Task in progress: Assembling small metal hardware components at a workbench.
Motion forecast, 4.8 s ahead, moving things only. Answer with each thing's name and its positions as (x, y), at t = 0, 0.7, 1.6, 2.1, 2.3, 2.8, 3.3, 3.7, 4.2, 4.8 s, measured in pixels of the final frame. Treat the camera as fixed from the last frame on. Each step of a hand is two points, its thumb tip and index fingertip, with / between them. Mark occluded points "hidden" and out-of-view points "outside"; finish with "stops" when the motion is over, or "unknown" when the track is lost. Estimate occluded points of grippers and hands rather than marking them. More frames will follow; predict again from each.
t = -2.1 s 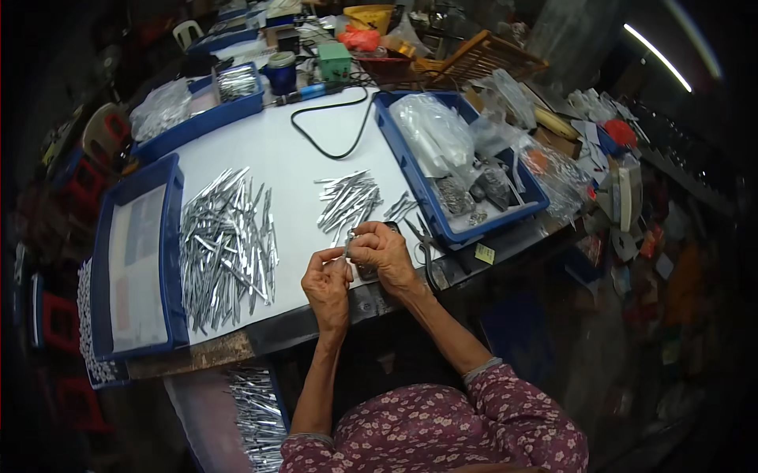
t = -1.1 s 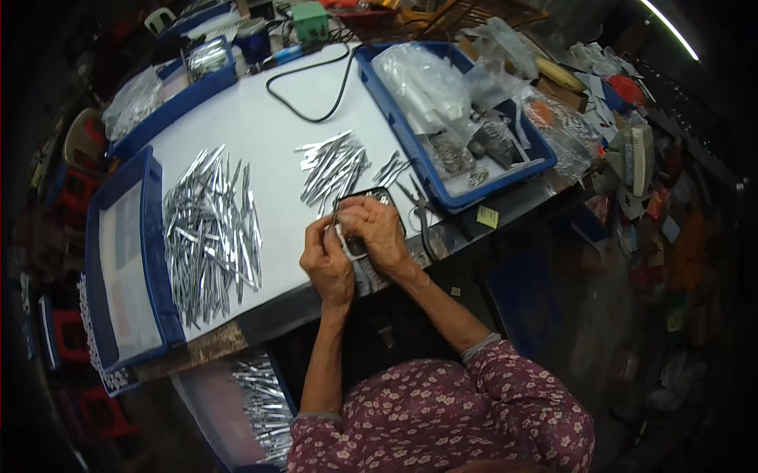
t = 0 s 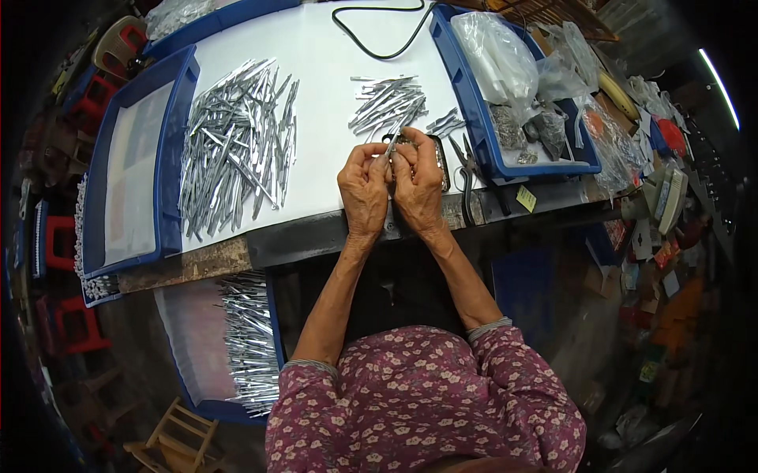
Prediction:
slim silver metal strip: (392, 145) (403, 165) (377, 148) (378, 145) (377, 150) (378, 151) (385, 142) (371, 142) (367, 149) (368, 138)
left hand: (385, 155)/(388, 152) (391, 168)/(398, 164) (364, 164)/(368, 157) (365, 164)/(369, 157) (367, 164)/(371, 157) (370, 159)/(375, 154) (379, 151)/(382, 148) (365, 153)/(370, 151) (361, 156)/(366, 154) (357, 151)/(362, 151)
right hand: (397, 153)/(405, 134) (408, 171)/(416, 139) (382, 157)/(392, 134) (381, 155)/(390, 135) (383, 155)/(388, 138) (387, 150)/(385, 142) (394, 135)/(391, 132) (383, 137)/(377, 130) (373, 137)/(377, 128) (373, 133)/(376, 121)

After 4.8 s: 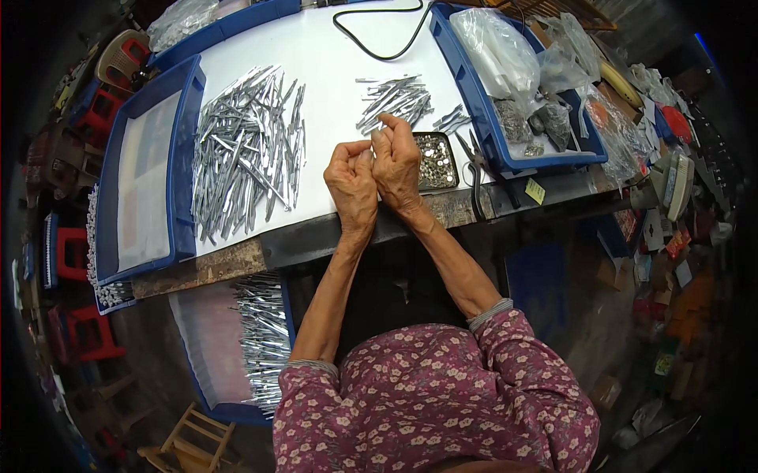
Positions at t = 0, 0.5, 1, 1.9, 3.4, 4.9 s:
slim silver metal strip: hidden hidden hidden hidden (323, 168) (392, 157)
left hand: (366, 149)/(370, 149) (366, 111)/(368, 104) (386, 98)/(400, 85) (301, 138)/(298, 135) (328, 155)/(322, 152) (386, 161)/(389, 164)
right hand: (380, 131)/(383, 120) (427, 141)/(423, 131) (421, 169)/(422, 164) (416, 166)/(420, 159) (418, 165)/(411, 163) (405, 160)/(403, 154)

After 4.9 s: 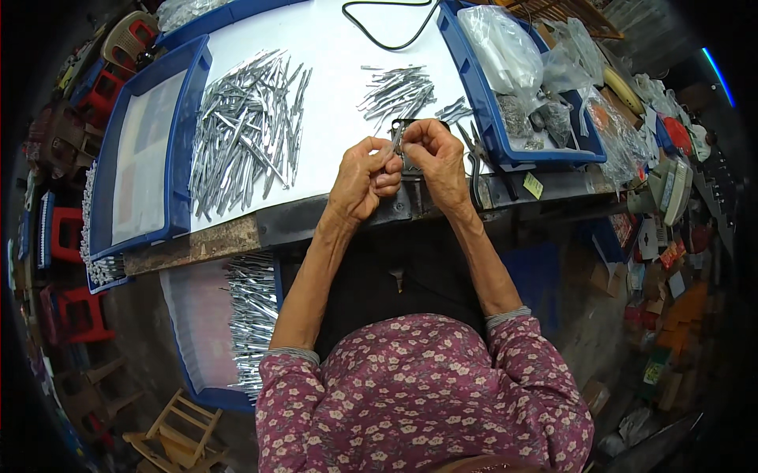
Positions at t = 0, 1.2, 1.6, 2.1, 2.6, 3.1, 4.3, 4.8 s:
slim silver metal strip: (394, 142) (382, 133) (377, 140) (391, 143) stops
left hand: (388, 146)/(391, 149) (378, 144)/(376, 153) (373, 149)/(370, 152) (384, 152)/(386, 151) (384, 154)/(385, 154) (390, 155)/(389, 155) (381, 154)/(383, 151) (381, 154)/(387, 149)
right hand: (407, 145)/(406, 139) (390, 145)/(393, 137) (381, 147)/(384, 138) (394, 146)/(398, 139) (395, 151)/(396, 142) (398, 150)/(401, 142) (398, 129)/(394, 125) (424, 148)/(423, 143)

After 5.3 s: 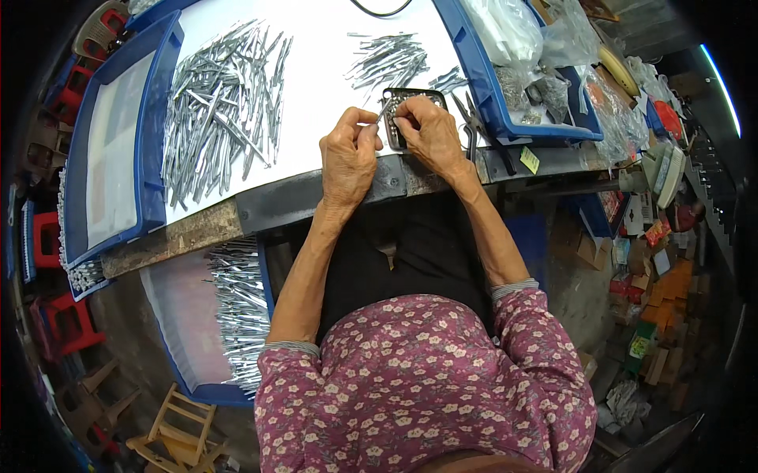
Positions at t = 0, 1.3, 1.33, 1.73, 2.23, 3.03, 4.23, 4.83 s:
slim silver metal strip: (383, 112) (367, 113) (367, 112) (368, 110) (358, 108) (348, 108) (349, 94) (345, 104)
left hand: (372, 127)/(378, 123) (362, 121)/(367, 116) (363, 121)/(367, 116) (361, 121)/(363, 114) (355, 119)/(359, 115) (342, 115)/(345, 114) stops
right hand: (401, 119)/(404, 114) (375, 116)/(380, 107) (374, 116)/(380, 107) (376, 115)/(383, 103) (369, 108)/(375, 89) (355, 99)/(356, 93) (346, 94)/(353, 80) (352, 110)/(352, 95)

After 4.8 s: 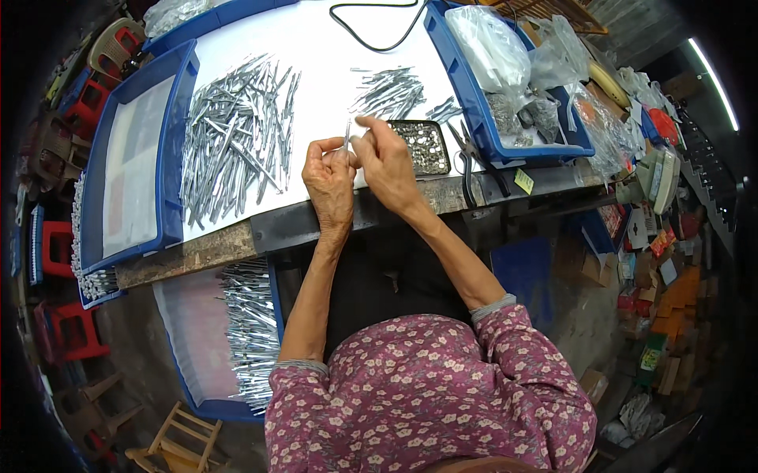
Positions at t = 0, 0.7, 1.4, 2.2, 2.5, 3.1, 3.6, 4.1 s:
slim silver metal strip: (347, 136) (351, 139) (350, 139) hidden hidden (378, 114) (388, 134) (372, 144)
slim silver metal strip: hidden hidden hidden hidden hidden hidden (399, 159) (399, 142)
left hand: (345, 150)/(346, 147) (349, 151)/(348, 144) (347, 155)/(346, 145) (384, 110)/(378, 99) (378, 108)/(373, 104) (385, 117)/(382, 125) (403, 147)/(405, 154) (389, 149)/(391, 155)
right hand: (354, 142)/(353, 127) outside (344, 281)/(325, 272) (413, 190)/(407, 187) (417, 193)/(411, 189) (427, 146)/(418, 143) (421, 122)/(410, 128) (406, 117)/(398, 131)

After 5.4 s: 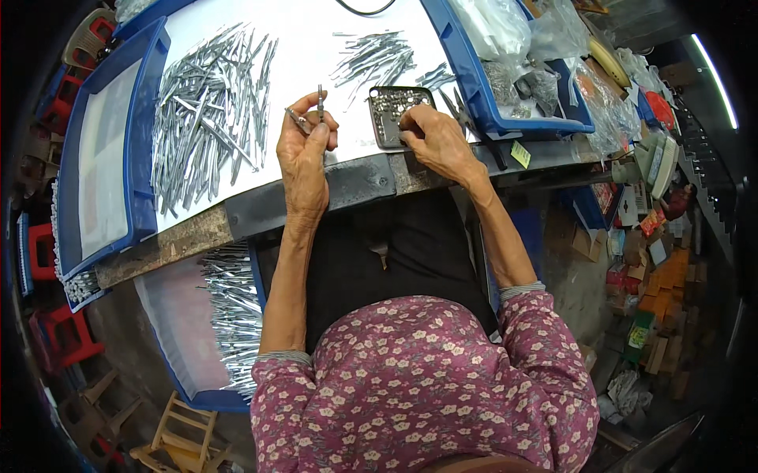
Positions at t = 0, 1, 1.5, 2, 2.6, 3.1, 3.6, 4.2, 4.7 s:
slim silver metal strip: (298, 121) (312, 116) (304, 118) (308, 91) hidden hidden hidden hidden hidden
slim silver metal strip: (321, 106) (338, 102) (330, 104) (330, 87) hidden hidden hidden hidden hidden
slim silver metal strip: hidden hidden hidden hidden hidden hidden hidden (305, 49) (310, 86)
left hand: (325, 122)/(321, 99) (334, 124)/(337, 103) (333, 127)/(328, 104) (327, 106)/(327, 88) (335, 50)/(348, 33) (372, 30)/(380, 28) (285, 66)/(288, 50) (290, 70)/(286, 62) (293, 112)/(297, 103)
right hand: (407, 130)/(411, 125) (394, 128)/(406, 124) (392, 125)/(402, 113) (395, 127)/(395, 120) (408, 126)/(408, 120) (422, 133)/(413, 127) (425, 127)/(413, 122) (419, 125)/(412, 122) (416, 125)/(411, 120)

